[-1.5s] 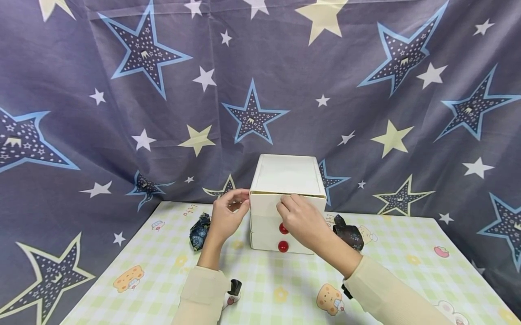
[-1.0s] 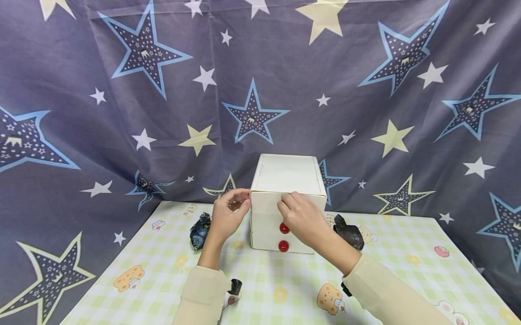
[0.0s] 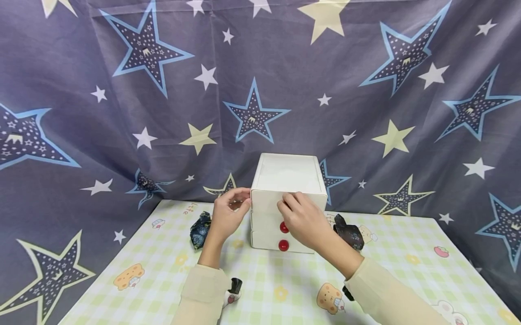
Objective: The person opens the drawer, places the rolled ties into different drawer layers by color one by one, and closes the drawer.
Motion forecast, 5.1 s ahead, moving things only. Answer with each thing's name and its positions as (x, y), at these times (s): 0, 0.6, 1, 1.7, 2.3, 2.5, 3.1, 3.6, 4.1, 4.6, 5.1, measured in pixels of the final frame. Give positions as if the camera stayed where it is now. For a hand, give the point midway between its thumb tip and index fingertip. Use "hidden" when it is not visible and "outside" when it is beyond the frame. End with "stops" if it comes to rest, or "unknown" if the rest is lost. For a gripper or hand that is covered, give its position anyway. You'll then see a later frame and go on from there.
right hand: (275, 206) (273, 218) (272, 224) (276, 229) (276, 226) (276, 226) (275, 227) (273, 230) (272, 230) (273, 233) (273, 236)

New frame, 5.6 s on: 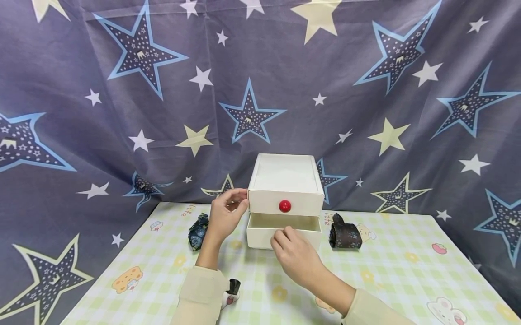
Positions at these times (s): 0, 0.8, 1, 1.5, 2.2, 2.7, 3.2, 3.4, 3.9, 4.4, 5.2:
white drawer with red knob: (283, 233) (284, 235) (283, 236) (284, 238) (284, 241) (284, 242) (284, 244) (284, 245) (285, 247) (284, 249) (284, 252)
right hand: (270, 238) (270, 245) (270, 246) (270, 249) (270, 253) (270, 256) (270, 259) (270, 261) (271, 265) (269, 269) (267, 278)

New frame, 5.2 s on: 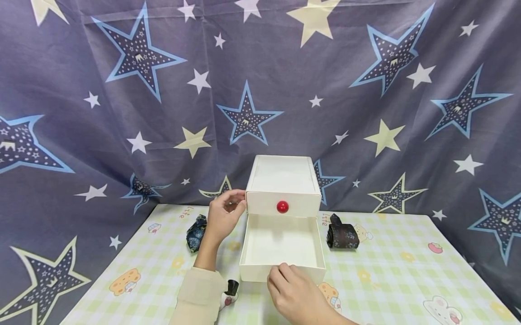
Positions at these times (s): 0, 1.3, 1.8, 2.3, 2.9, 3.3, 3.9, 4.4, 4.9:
right hand: (265, 277) (263, 286) (268, 279) (289, 254) (320, 228) (329, 225) (332, 233) (329, 235) (328, 231)

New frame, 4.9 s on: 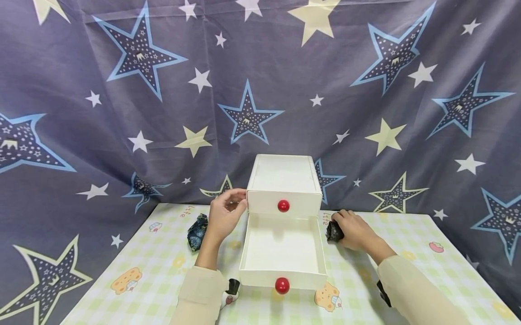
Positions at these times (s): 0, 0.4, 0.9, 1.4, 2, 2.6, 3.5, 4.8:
rolled brown patterned tie: (337, 231) (335, 230) (333, 230) (338, 227) (345, 222) (348, 218) (349, 219) (326, 221)
right hand: (328, 230) (326, 229) (324, 228) (328, 226) (336, 223) (338, 219) (341, 218) (320, 218)

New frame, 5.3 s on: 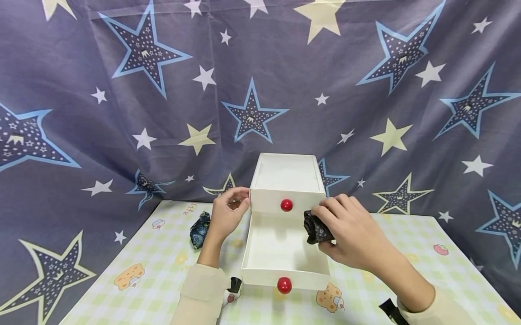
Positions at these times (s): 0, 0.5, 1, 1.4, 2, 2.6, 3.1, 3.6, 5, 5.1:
rolled brown patterned tie: (319, 227) (299, 233) (289, 237) (286, 239) (286, 241) (287, 244) (288, 246) (289, 248) (292, 243) (292, 243)
right hand: (311, 223) (290, 233) (281, 235) (277, 238) (278, 240) (275, 246) (279, 247) (278, 249) (269, 278) (269, 282)

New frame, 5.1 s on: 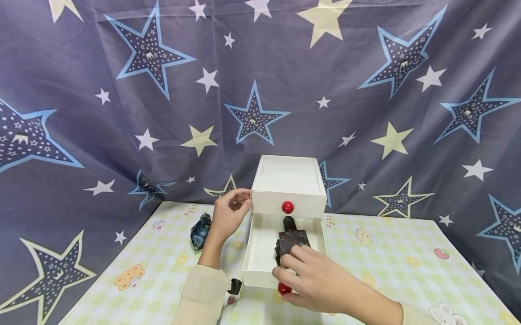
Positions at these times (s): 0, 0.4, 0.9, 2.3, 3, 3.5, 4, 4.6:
right hand: (271, 284) (270, 294) (271, 289) (271, 280) (273, 275) (273, 272) (276, 267) (275, 263)

